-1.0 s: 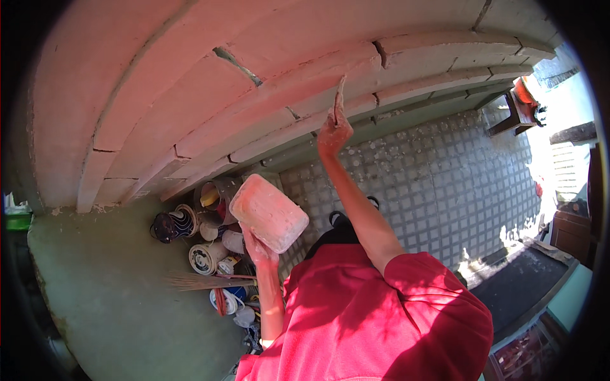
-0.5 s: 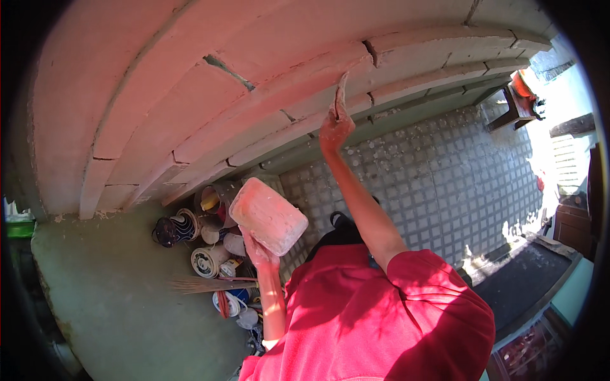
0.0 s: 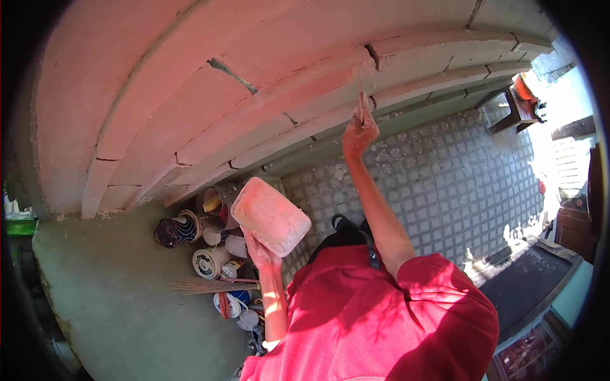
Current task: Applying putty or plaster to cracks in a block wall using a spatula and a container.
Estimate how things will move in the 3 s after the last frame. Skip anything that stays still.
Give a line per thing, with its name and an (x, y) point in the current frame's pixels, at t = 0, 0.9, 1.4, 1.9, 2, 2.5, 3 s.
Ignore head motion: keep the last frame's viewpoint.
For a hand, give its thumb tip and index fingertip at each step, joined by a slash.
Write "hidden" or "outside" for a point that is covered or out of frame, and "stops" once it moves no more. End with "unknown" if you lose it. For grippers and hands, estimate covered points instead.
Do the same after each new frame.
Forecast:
plaster-coated putty spatula: (362, 107) (300, 103) (349, 88) (362, 107) (369, 86) (334, 115) (314, 120)
rectangular plastic putty container: (271, 216) (270, 222) (270, 228) (269, 234) stops
right hand: (357, 113)/(363, 95) (300, 125)/(295, 102) (344, 103)/(348, 85) (357, 113)/(358, 94) (364, 97)/(369, 84) (334, 128)/(334, 115) (309, 126)/(313, 115)

